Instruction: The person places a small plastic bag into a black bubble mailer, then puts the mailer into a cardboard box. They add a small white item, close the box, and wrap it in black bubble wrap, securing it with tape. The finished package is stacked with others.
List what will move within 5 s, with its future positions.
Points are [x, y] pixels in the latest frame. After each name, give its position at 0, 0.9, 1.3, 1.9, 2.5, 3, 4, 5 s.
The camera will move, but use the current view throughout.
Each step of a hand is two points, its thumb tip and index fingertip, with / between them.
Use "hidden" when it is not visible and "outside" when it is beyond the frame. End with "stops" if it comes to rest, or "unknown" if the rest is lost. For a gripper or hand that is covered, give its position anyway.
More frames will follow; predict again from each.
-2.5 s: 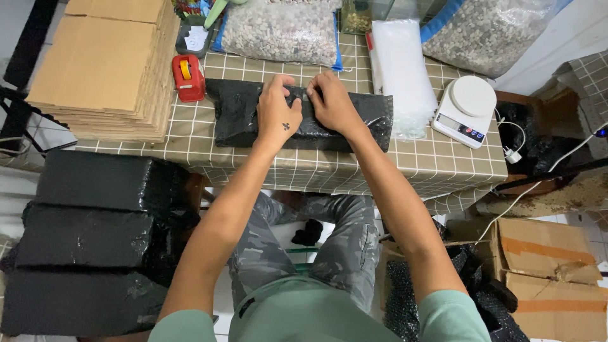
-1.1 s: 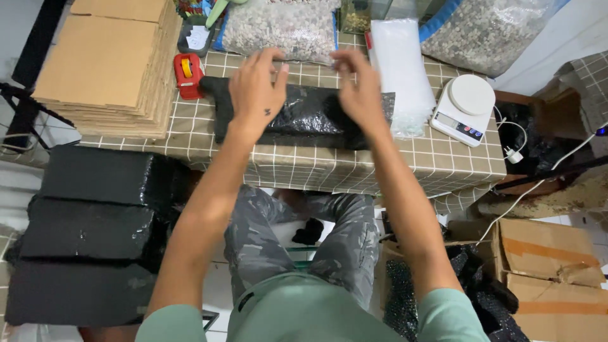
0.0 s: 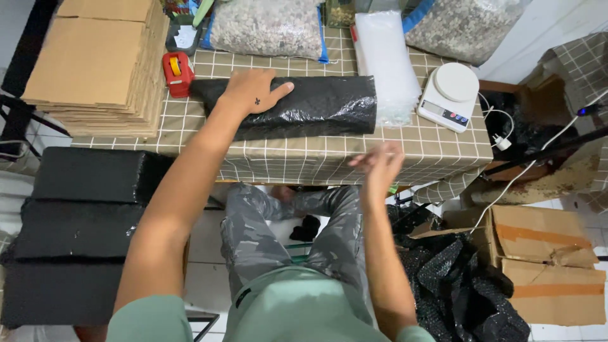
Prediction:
black plastic-wrapped package: [293, 106] [301, 96] [295, 92] [297, 88] [299, 85] [296, 85] [291, 82] [290, 80]
left hand: [289, 84]/[272, 80] [301, 94]/[282, 92] [301, 144]/[268, 103] [294, 145]/[288, 151] [277, 161]/[295, 143] [289, 143]/[282, 148] [295, 136]/[286, 133] [288, 155]/[302, 122]
right hand: [385, 143]/[388, 140] [318, 106]/[332, 81] [296, 169]/[303, 144] [320, 148]/[331, 144] [315, 158]/[307, 142] [306, 149]/[300, 143] [291, 174]/[317, 137] [301, 145]/[311, 144]

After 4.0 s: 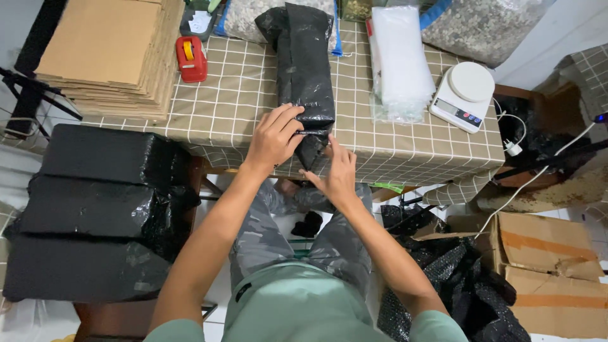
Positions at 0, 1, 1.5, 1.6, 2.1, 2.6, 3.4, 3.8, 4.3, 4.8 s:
left hand: [308, 131]/[300, 128] [300, 150]/[316, 118] [314, 133]/[305, 130] [316, 133]/[307, 128] [316, 125]/[310, 119] [303, 127]/[306, 119] [190, 66]/[199, 69] [192, 67]/[198, 66] [196, 78]/[203, 79] [240, 95]/[244, 104]
right hand: [302, 170]/[330, 133] [314, 141]/[324, 140] [319, 133]/[329, 125] [307, 146]/[324, 109] [312, 132]/[315, 115] [312, 129]/[316, 113] [317, 133]/[320, 116] [317, 134]/[320, 118] [314, 133]/[318, 120] [310, 128]/[315, 115]

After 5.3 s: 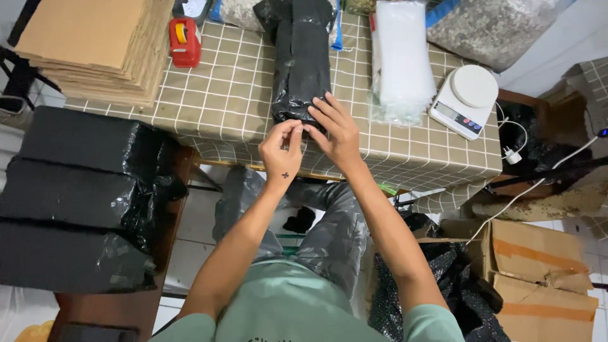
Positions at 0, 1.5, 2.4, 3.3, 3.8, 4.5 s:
black plastic-wrapped package: [302, 65] [303, 63] [306, 70] [311, 128] [304, 128] [320, 92]
left hand: [298, 126]/[301, 123] [301, 119]/[276, 100] [281, 95]/[280, 81] [354, 157]/[354, 151] [261, 93]/[262, 78] [315, 124]/[277, 86]
right hand: [305, 124]/[309, 109] [308, 119]/[308, 105] [319, 125]/[340, 101] [323, 35]/[321, 38] [364, 117]/[384, 108] [329, 140]/[353, 106]

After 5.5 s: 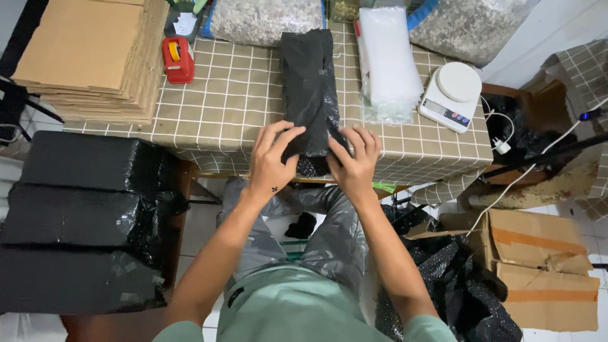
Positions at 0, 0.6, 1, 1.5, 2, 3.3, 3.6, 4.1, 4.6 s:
black plastic-wrapped package: [311, 97] [309, 94] [308, 93] [306, 93] [308, 92] [309, 85] [308, 86] [307, 88] [310, 82]
left hand: [297, 150]/[305, 128] [312, 145]/[315, 140] [295, 159]/[315, 132] [297, 141]/[309, 136] [286, 141]/[270, 120] [306, 138]/[283, 99] [302, 153]/[285, 108] [286, 146]/[294, 150] [305, 137]/[299, 141]
right hand: [329, 147]/[327, 139] [306, 152]/[306, 153] [305, 154]/[303, 156] [320, 147]/[314, 136] [318, 147]/[313, 142] [317, 138]/[315, 139] [313, 133]/[319, 131] [311, 130]/[318, 130] [309, 126]/[315, 128]

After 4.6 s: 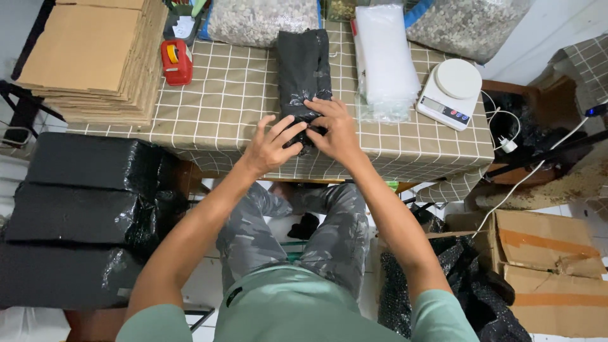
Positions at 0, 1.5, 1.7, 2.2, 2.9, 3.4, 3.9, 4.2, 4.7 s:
left hand: [301, 141]/[295, 145] [305, 118]/[297, 118] [301, 114]/[295, 103] [301, 120]/[299, 97] [182, 82]/[177, 72] [172, 61]/[182, 70] [179, 68]/[187, 69] [174, 73]/[178, 77] [183, 79]/[190, 83]
right hand: [306, 129]/[311, 131] [305, 125]/[312, 123] [305, 124]/[324, 111] [302, 126]/[302, 106] stops

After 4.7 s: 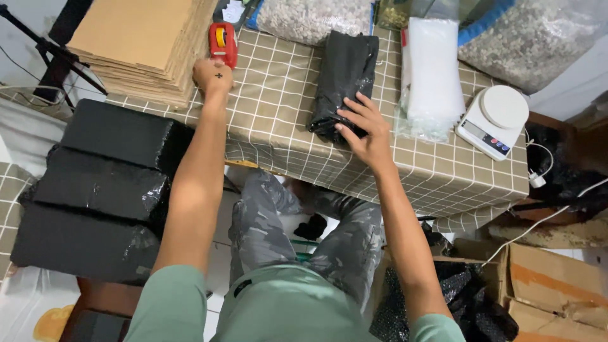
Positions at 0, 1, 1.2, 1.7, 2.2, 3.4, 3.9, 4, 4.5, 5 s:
black plastic-wrapped package: [344, 87] [352, 86] [352, 85] [350, 84] [351, 84] [347, 88] [324, 92] [291, 110] [51, 265] outside
left hand: [221, 65]/[227, 70] [338, 119]/[342, 115] [337, 124]/[340, 121] [337, 118]/[338, 112] [338, 115]/[341, 116] [325, 96]/[321, 90] [262, 155]/[233, 119] [224, 179]/[169, 133] outside outside
right hand: [336, 125]/[338, 113] [343, 122]/[343, 110] [342, 121]/[343, 110] [341, 122]/[341, 111] [339, 121]/[353, 112] [356, 111]/[371, 91] [343, 125]/[327, 116] [316, 139]/[292, 135] [182, 242]/[150, 268] [144, 314]/[133, 316]

